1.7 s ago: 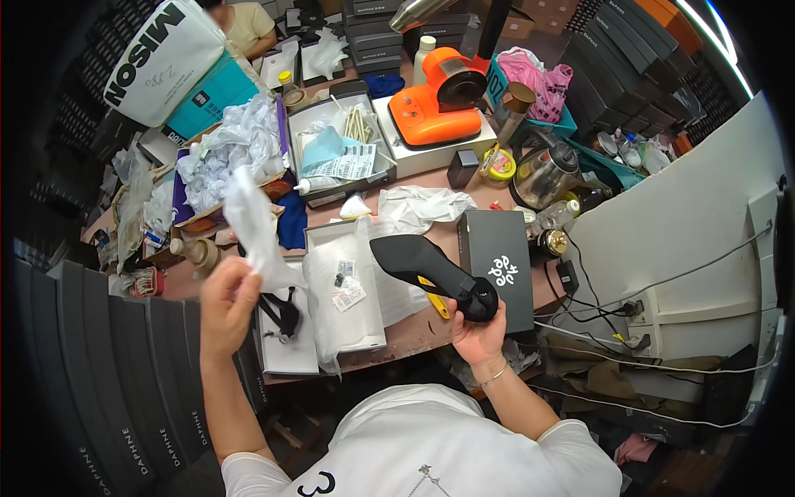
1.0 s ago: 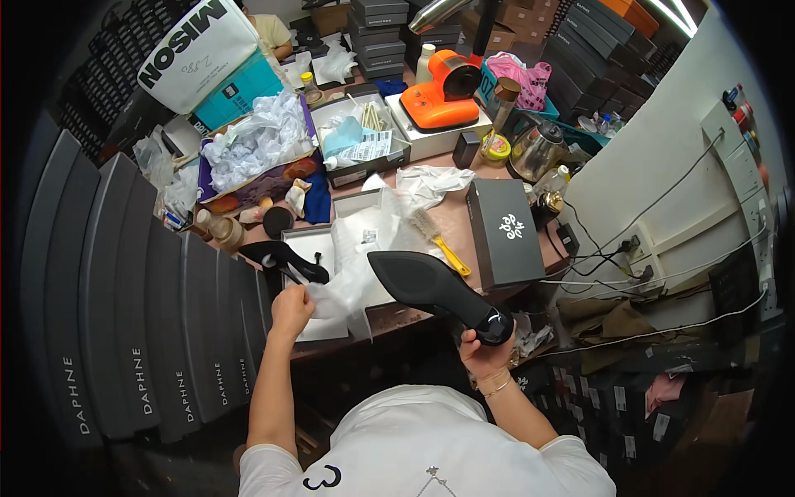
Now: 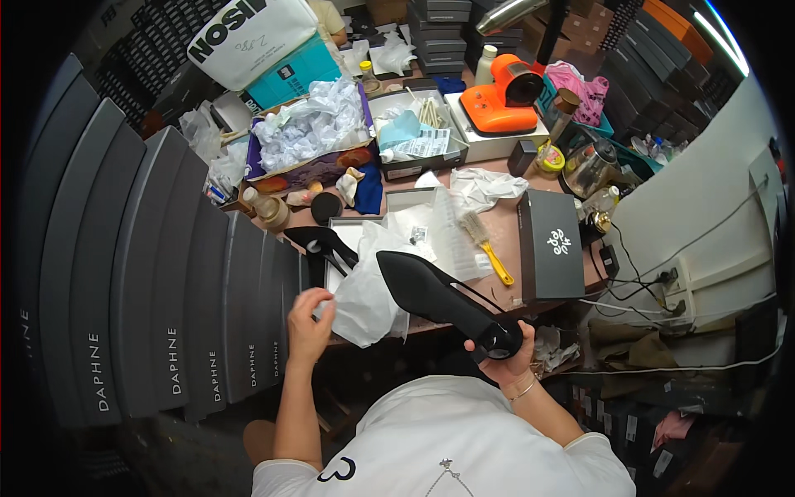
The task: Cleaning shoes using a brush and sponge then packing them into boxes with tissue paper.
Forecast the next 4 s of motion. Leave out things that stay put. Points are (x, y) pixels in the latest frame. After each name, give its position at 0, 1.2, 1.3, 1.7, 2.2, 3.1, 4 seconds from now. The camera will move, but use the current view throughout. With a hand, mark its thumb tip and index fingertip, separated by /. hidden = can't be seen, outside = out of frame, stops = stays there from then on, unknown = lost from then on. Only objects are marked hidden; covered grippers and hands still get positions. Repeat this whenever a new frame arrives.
black high-heeled shoe: (445, 302) (346, 274) (346, 272) (366, 275) (362, 277) (349, 280) (350, 293)
white tissue shoe bag: (369, 288) (370, 254) stops
yellow and white cleaning cloth: (349, 184) (339, 167) (360, 171) (400, 263) (390, 252) (262, 190) (246, 204)
left hand: (343, 315)/(345, 296) (316, 278)/(353, 266) (314, 275)/(352, 263) (339, 275)/(375, 264) (337, 281)/(366, 268) (327, 284)/(358, 276) (329, 296)/(355, 287)
right hand: (524, 319)/(484, 318) (361, 161)/(355, 158) (372, 161)/(362, 160) (383, 243)/(380, 238) (379, 224)/(364, 235) (252, 204)/(243, 199) (255, 217)/(245, 207)

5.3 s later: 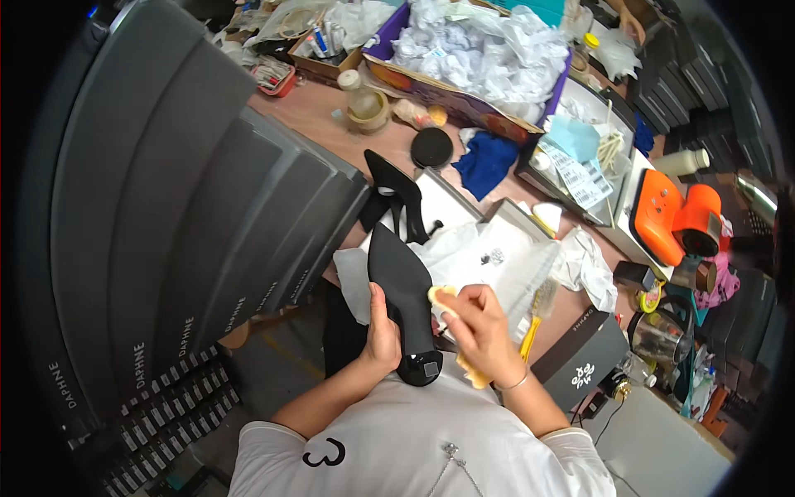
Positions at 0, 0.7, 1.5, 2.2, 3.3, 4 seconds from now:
black high-heeled shoe: (404, 298) (422, 324) (434, 330) (420, 328) (418, 300) (440, 331)
yellow and white cleaning cloth: (450, 313) (441, 291) (467, 281) (428, 344) (572, 231) (572, 231)
left hand: (366, 283)/(423, 292) (389, 316)/(433, 304) (397, 329)/(454, 340) (389, 320)/(434, 308) (371, 279)/(436, 290) (408, 309)/(442, 311)
right hand: (446, 312)/(441, 290) (447, 327)/(456, 321) (473, 302)/(479, 295) (448, 350)/(453, 346) (486, 358)/(480, 359) (437, 402)/(440, 360)

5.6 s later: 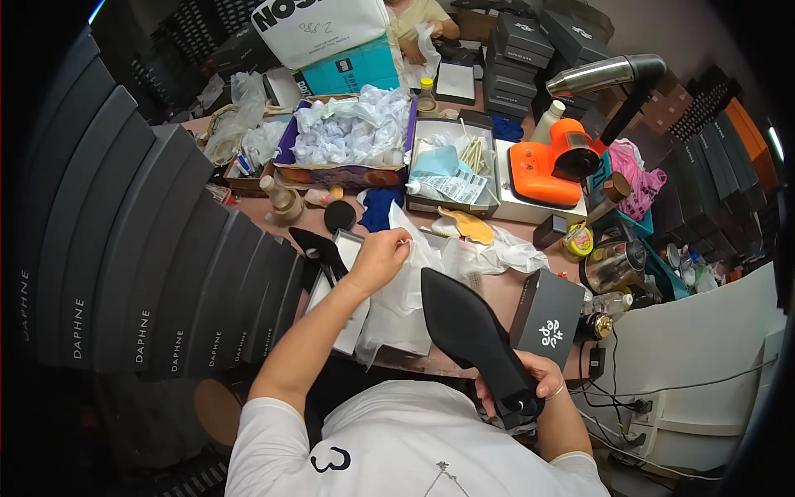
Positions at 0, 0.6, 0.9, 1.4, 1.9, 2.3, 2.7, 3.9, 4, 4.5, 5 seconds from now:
black high-heeled shoe: (478, 342) (460, 323) (458, 325) (471, 334) (454, 294) (338, 261) (518, 292) (420, 301) (421, 301) hidden hidden
white tissue shoe bag: (400, 271) (423, 259) (423, 257) (463, 291) (453, 288) (345, 261) (507, 301) (420, 305) (420, 305) (434, 318) hidden
translucent white packing sheet: (404, 323) (404, 323) (404, 323) (404, 323) (404, 323) (404, 323) (411, 299) (384, 284) (389, 283) (429, 300) (416, 308)
left hand: (406, 246)/(407, 240) (388, 280)/(388, 266) (433, 296)/(440, 284) (460, 348)/(474, 332) (441, 360)/(449, 333) (337, 284)/(334, 272) (411, 292)/(419, 282) (368, 309)/(368, 301) (389, 328)/(385, 315) (412, 333)/(408, 302) (408, 327)/(412, 300)
right hand: (543, 392)/(479, 369) (498, 351)/(460, 342) (502, 352)/(453, 341) (480, 322)/(466, 310) (442, 305)/(459, 277) (408, 327)/(419, 285) (519, 298)/(521, 284) (414, 334)/(428, 313) (410, 333)/(425, 313) (440, 341)/(454, 321) (534, 275)/(542, 260)

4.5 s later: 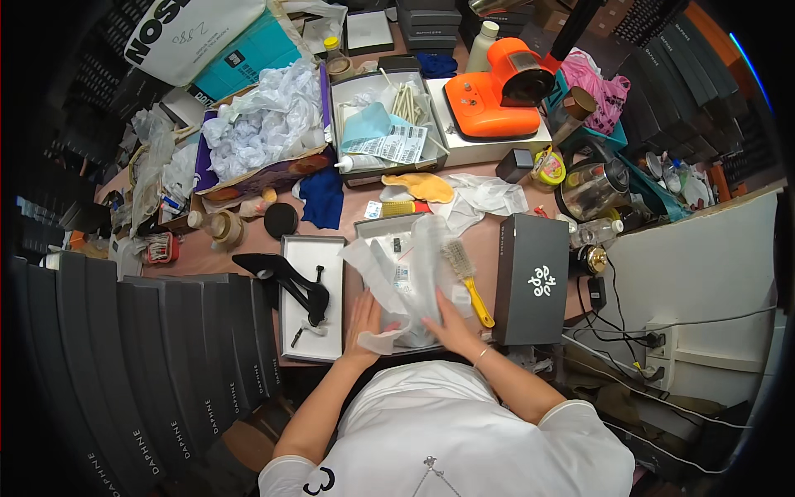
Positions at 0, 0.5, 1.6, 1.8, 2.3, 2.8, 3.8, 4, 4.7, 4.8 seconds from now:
black high-heeled shoe: (289, 281) (289, 281) (289, 281) (281, 277) (291, 291) (293, 282) (380, 303) (403, 297) (392, 272) (402, 272)
white tissue shoe bag: (482, 201) (474, 203) (302, 392) (285, 400) (337, 385) (316, 390) (300, 309) (293, 308) (367, 276) (379, 278)
translucent white packing sheet: (397, 283) (388, 293) (370, 298) stops
left hand: (391, 323)/(376, 294) (386, 315)/(381, 285) (275, 425)/(269, 409) (276, 431)/(264, 417) (319, 371)/(315, 354) (293, 377)/(284, 354) (316, 319)/(307, 304) (356, 324)/(340, 303) (401, 347)/(404, 329) (417, 355)/(424, 340)
right hand: (424, 321)/(432, 294) (506, 217)/(510, 198) (343, 339)/(328, 315) (292, 288)/(285, 240) (306, 290)/(303, 259) (308, 314)/(294, 286) (435, 278)/(397, 283) (438, 272)/(400, 279) (428, 305)/(406, 288) (431, 306)/(414, 284)

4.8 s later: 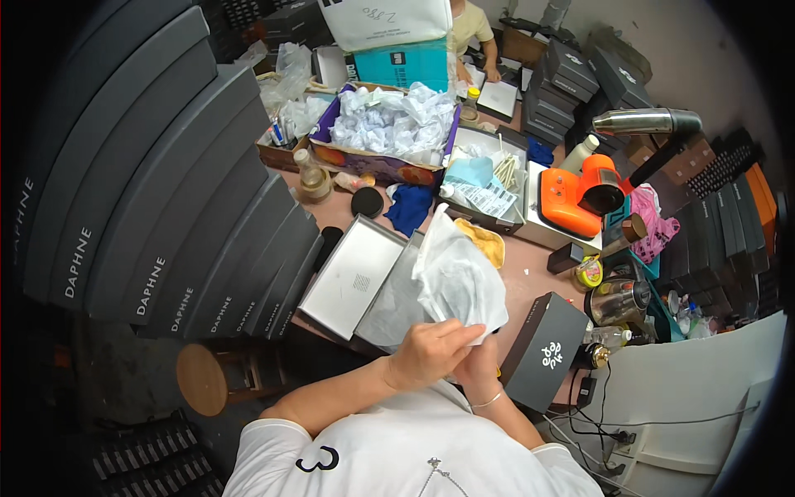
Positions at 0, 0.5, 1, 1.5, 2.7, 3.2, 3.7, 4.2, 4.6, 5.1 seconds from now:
black high-heeled shoe: (465, 288) (395, 280) (415, 292) (421, 298) hidden hidden hidden hidden hidden hidden
white tissue shoe bag: (460, 276) (398, 290) (419, 293) (420, 299) hidden hidden hidden hidden hidden hidden
gray shoebox base: (400, 298) (400, 298) (400, 298) (400, 298) (400, 298) (428, 301) (427, 328) (506, 339) (499, 342) (509, 351)
gray shoebox lid with white logo: (352, 277) (352, 277) (352, 277) (352, 277) (361, 254) (417, 295) (411, 309) (490, 327) (493, 340) (511, 349)
translucent white packing sheet: (400, 301) (400, 301) (400, 301) (457, 312) (421, 298) hidden hidden hidden hidden hidden
yellow-handled brush: (488, 332) (488, 332) (488, 332) (488, 332) (488, 332) (488, 332) (490, 333) (460, 318) (431, 304) (431, 304)
black flask with gold lid: (591, 357) (591, 357) (591, 357) (591, 357) (591, 357) (591, 357) (591, 357) (591, 357) (586, 354) (617, 359)
left hand: (465, 345)/(482, 329) (371, 319)/(375, 302) (411, 270)/(399, 244) (433, 309)/(427, 292) (333, 299)/(341, 296) (388, 291)/(385, 289) (361, 314)/(376, 321) (449, 336)/(447, 310) (457, 356)/(455, 332) (480, 372)/(472, 348)
right hand: (481, 320)/(471, 301) (371, 364)/(372, 334) (408, 321)/(433, 295) (436, 371)/(431, 372) (446, 330)/(470, 309) (434, 296)/(448, 299) (471, 334)/(487, 323) (567, 368)/(584, 366) (573, 351)/(598, 359) (598, 361)/(629, 356)

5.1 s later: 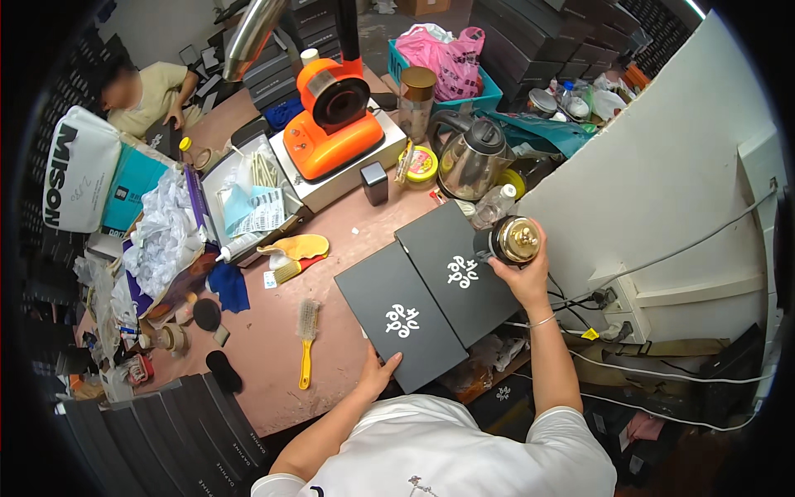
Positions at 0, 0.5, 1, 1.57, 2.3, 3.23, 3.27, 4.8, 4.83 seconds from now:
yellow-handled brush: (306, 343) (306, 343) (306, 343) (306, 343) hidden (263, 306) (252, 302) (251, 281) (251, 281)
black flask with gold lid: (511, 241) (419, 179) (409, 185) stops
gray shoebox base: hidden hidden hidden hidden (228, 457) (287, 392) (287, 392) (311, 355) (311, 355)
gray shoebox lid with white logo: hidden hidden hidden hidden (205, 453) (286, 390) (286, 389) (258, 397) (258, 397)
left hand: (400, 354)/(379, 336) (351, 379)/(340, 368) (349, 412)/(344, 405) (315, 433)/(300, 419) (203, 471)/(218, 431) (293, 419)/(287, 408) (293, 419)/(286, 408) (274, 377)/(272, 366) (284, 381)/(283, 372)
right hand: (491, 259)/(528, 219) (409, 189)/(436, 160) (403, 195)/(419, 164) unknown

